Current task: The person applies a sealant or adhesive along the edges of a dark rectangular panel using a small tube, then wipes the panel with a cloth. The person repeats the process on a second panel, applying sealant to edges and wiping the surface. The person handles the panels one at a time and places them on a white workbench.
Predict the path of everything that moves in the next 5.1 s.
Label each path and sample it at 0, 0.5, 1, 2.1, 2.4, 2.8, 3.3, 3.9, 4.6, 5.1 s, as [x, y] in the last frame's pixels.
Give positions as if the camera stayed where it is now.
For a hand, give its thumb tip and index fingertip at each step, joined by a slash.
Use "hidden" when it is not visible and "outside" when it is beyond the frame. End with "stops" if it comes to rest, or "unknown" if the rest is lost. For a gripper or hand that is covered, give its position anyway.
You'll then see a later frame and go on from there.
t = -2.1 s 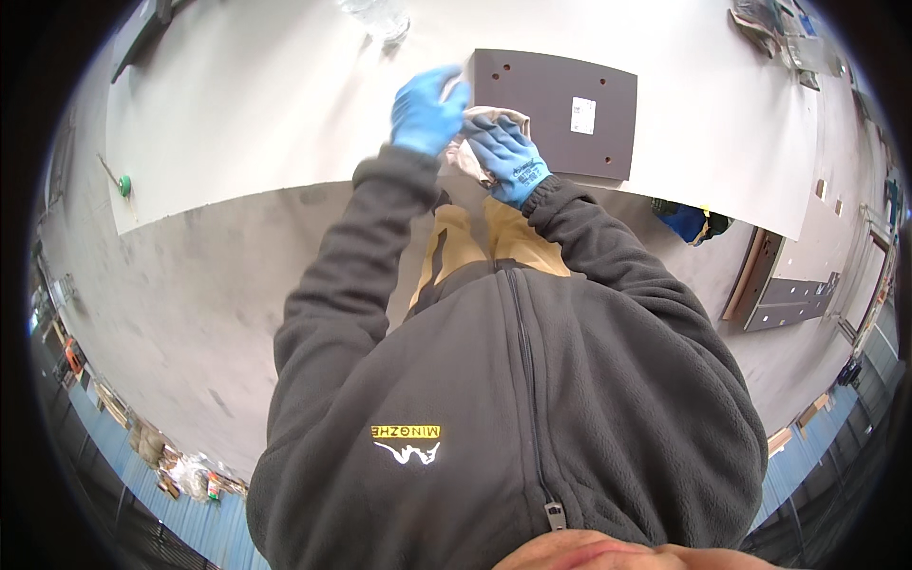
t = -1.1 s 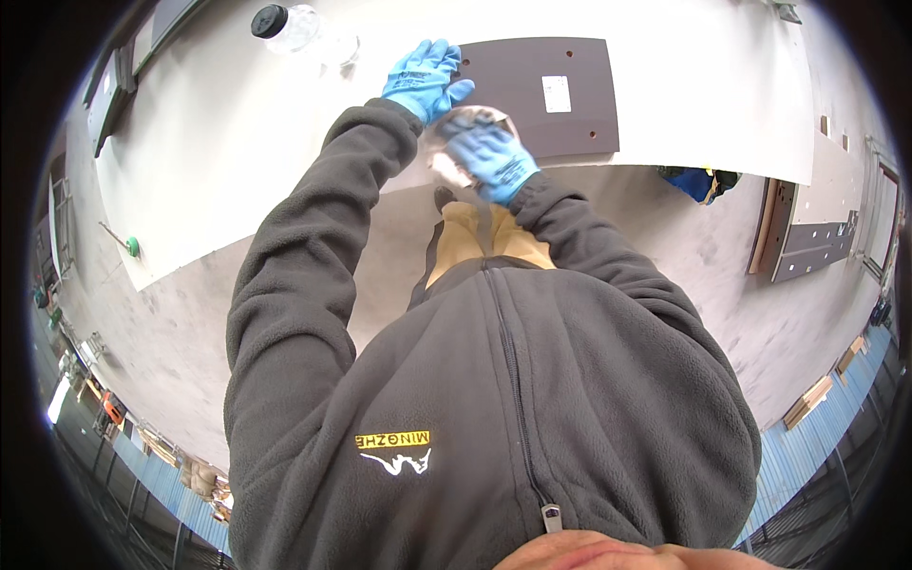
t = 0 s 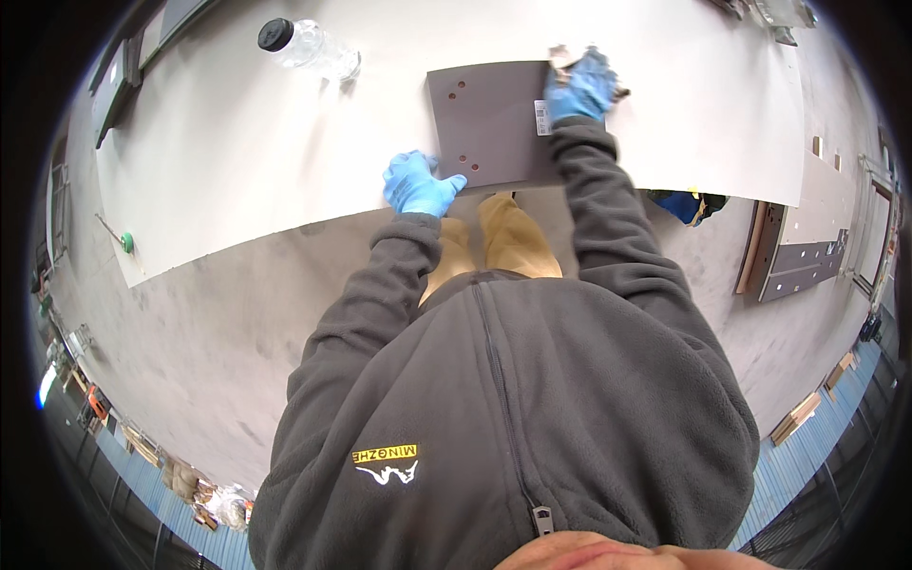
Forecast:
dark grey rectangular panel: [517, 123] [520, 124] [522, 123] [500, 106] [514, 99] [509, 103] [508, 104] [514, 107] [527, 104] [575, 126]
beige wiping cloth: [581, 74] [586, 63] [588, 133] [578, 40] [445, 110] [625, 131] [557, 144] [611, 104] [612, 93] [623, 49]
left hand: [460, 182]/[429, 165] [459, 180]/[427, 167] [458, 179]/[430, 164] [461, 176]/[430, 164] [448, 168]/[422, 160] [461, 176]/[427, 165] [456, 177]/[425, 164] [470, 162]/[449, 178] [477, 154]/[473, 139] [478, 147]/[467, 120]
right hand: [548, 60]/[571, 51] [561, 73]/[567, 48] [584, 150]/[585, 126] [547, 45]/[544, 24] [445, 138]/[422, 109] [610, 141]/[618, 121] [563, 163]/[559, 141] [603, 100]/[600, 97] [610, 65]/[598, 66] [630, 57]/[617, 46]

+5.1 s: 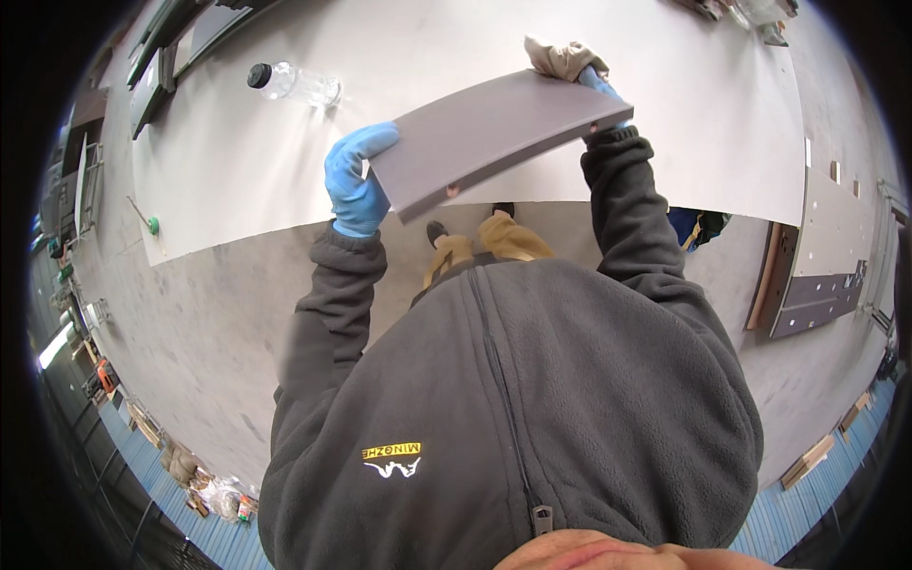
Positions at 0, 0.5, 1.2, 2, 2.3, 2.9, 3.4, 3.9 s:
dark grey rectangular panel: [492, 135] [461, 150] [440, 156] [459, 170] [479, 156] [477, 146] [458, 137] [432, 144]
beige wiping cloth: [563, 60] [538, 85] [526, 108] [555, 104] [563, 88] [629, 75] [370, 112] [521, 89]
left hand: [402, 160]/[389, 138] [372, 156]/[362, 145] [360, 149]/[357, 141] [393, 168]/[419, 162] [453, 159]/[451, 135] [455, 160]/[446, 130] [408, 167]/[417, 147] [408, 153]/[412, 132]
right hand: [569, 67]/[560, 58] [551, 93]/[538, 84] [544, 107]/[538, 100] [584, 97]/[569, 91] [588, 85]/[573, 81] [657, 73]/[644, 68] [382, 149]/[360, 111] [492, 88]/[491, 76]

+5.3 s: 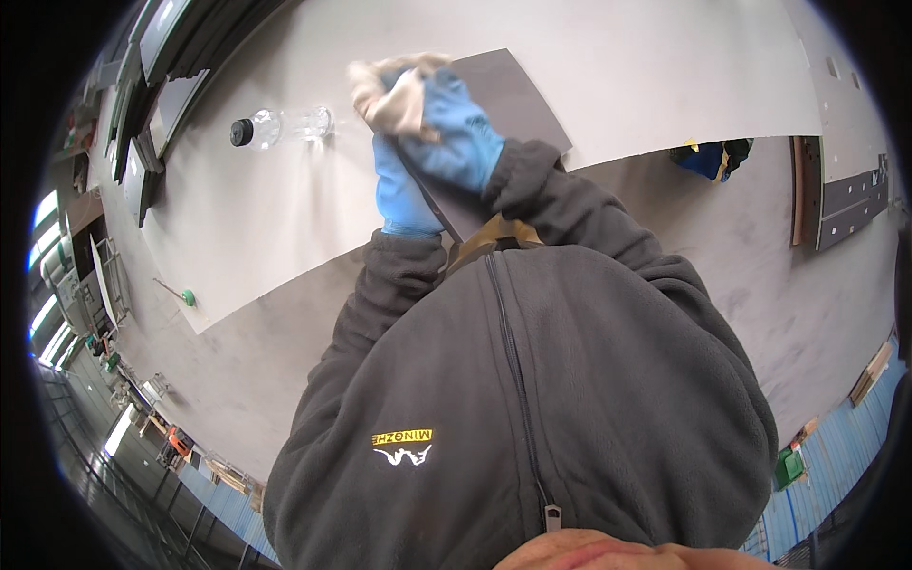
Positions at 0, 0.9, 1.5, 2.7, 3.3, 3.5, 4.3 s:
dark grey rectangular panel: [487, 128] [482, 124] [491, 114] [470, 129] [479, 126] [452, 129] [299, 148]
beige wiping cloth: [396, 97] [571, 103] [459, 159] [530, 83] [553, 33] [624, 3] [505, 107]
left hand: [388, 145]/[412, 121] [430, 138]/[456, 127] [418, 156]/[448, 145] [370, 148]/[429, 136] [410, 152]/[426, 145] [384, 164]/[398, 155] [241, 251]/[251, 223]
right hand: [408, 147]/[390, 117] [548, 138]/[546, 114] [483, 175]/[458, 145] [536, 123]/[524, 112] [558, 38]/[557, 22] outside [494, 126]/[496, 97]

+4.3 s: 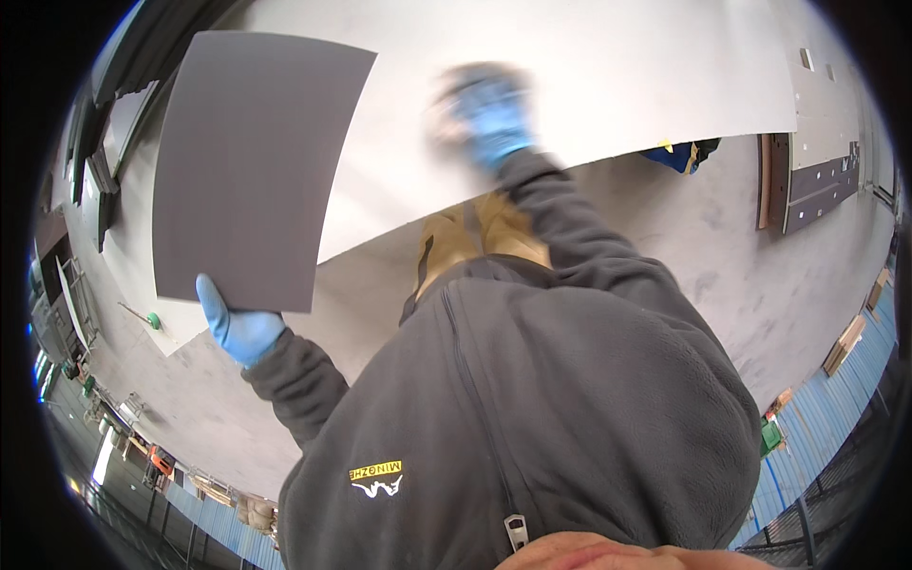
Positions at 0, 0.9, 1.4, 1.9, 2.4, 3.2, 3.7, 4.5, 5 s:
dark grey rectangular panel: [251, 168] [464, 115] [416, 131] [375, 87] [480, 14] outside outside [532, 5] [532, 6]
beige wiping cloth: [470, 108] [738, 134] [684, 70] outside outside [659, 22] [717, 41] hidden hidden
left hand: [200, 290]/[208, 256] [364, 157]/[378, 139] [340, 179]/[346, 166] [318, 124]/[318, 116] [326, 58]/[343, 43] outside outside outside/[457, 16] outside
right hand: [459, 128]/[461, 98] [743, 131]/[733, 133] [483, 67]/[480, 41] outside outside [643, 54]/[645, 31] [701, 53]/[714, 38] outside outside

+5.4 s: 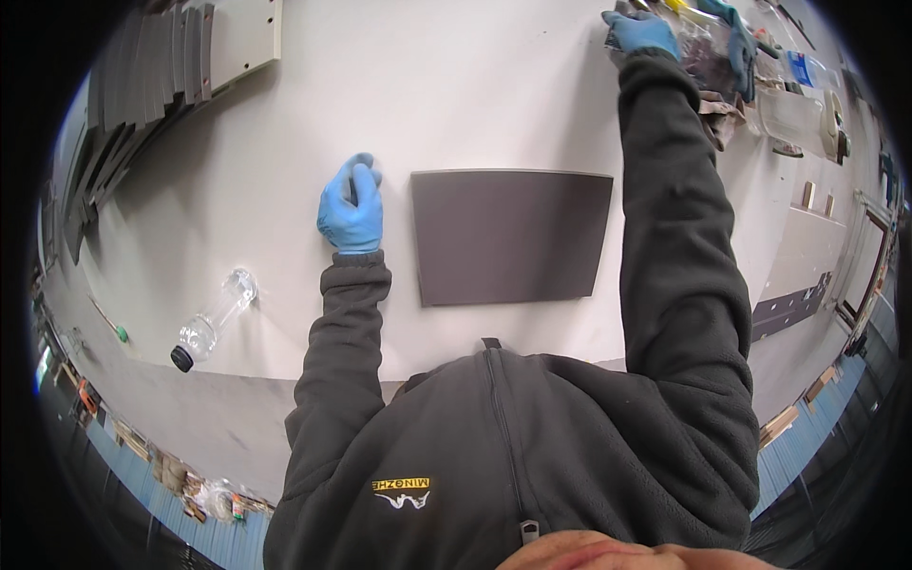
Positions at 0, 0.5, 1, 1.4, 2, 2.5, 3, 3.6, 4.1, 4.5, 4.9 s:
dark grey rectangular panel: [510, 237] [510, 237] [510, 237] [510, 237] [510, 237] [499, 253] [490, 258] [467, 315] [471, 421] [473, 440] [484, 456]
small dark adhesive tube: [617, 31] [466, 209] [472, 238] [480, 271] [524, 266] [565, 162] [571, 196] [640, 275] [761, 380] [731, 430] [724, 437]
left hand: [360, 166]/[366, 161] [367, 202]/[414, 184] [380, 268]/[425, 255] [384, 303]/[428, 278] [431, 313]/[438, 289] [415, 298]/[431, 303] [422, 289]/[409, 302] [371, 276]/[388, 241] [354, 378]/[369, 344] [333, 408]/[354, 377] [348, 434]/[367, 399]
right hand: [604, 9]/[613, 17] [467, 183]/[448, 204] [475, 216]/[466, 225] [490, 244]/[465, 250] [527, 253]/[510, 238] [564, 163]/[550, 163] [571, 186]/[560, 193] [649, 255]/[624, 251] [745, 346]/[761, 339] [702, 395]/[734, 393] [700, 400]/[727, 404]

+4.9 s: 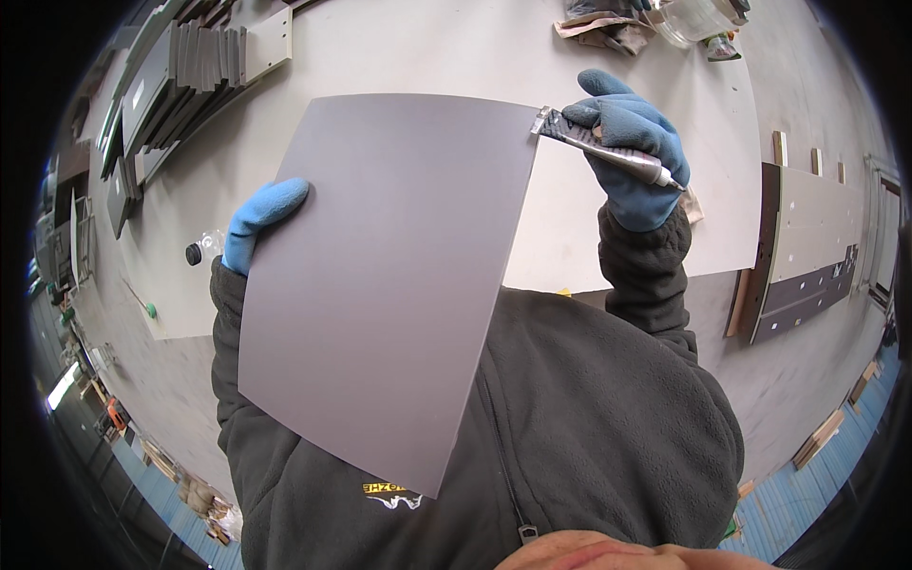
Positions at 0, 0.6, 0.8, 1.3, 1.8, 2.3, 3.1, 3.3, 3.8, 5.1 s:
dark grey rectangular panel: [388, 271] [388, 270] [386, 269] [387, 274] [384, 269] [383, 265] [379, 260] [378, 260] [374, 260] [347, 172]
small dark adhesive tube: [604, 148] [602, 143] [598, 141] [605, 152] [636, 132] [644, 111] [600, 59] [617, 52] [613, 76] [568, 49]
left hand: [276, 215]/[295, 189] [278, 207]/[301, 184] [277, 211]/[297, 187] [284, 227]/[297, 200] [275, 224]/[286, 191] [266, 210]/[287, 182] [269, 188]/[303, 151] [263, 186]/[307, 150] [264, 184]/[311, 152] [259, 169]/[284, 146]
right hand: [571, 143]/[596, 128] [568, 139]/[591, 126] [564, 136]/[586, 127] [584, 155]/[590, 139] [623, 140]/[624, 109] [628, 106]/[617, 79] [598, 66]/[596, 63] [621, 57]/[614, 66] [607, 85]/[605, 70] [565, 51]/[552, 45]

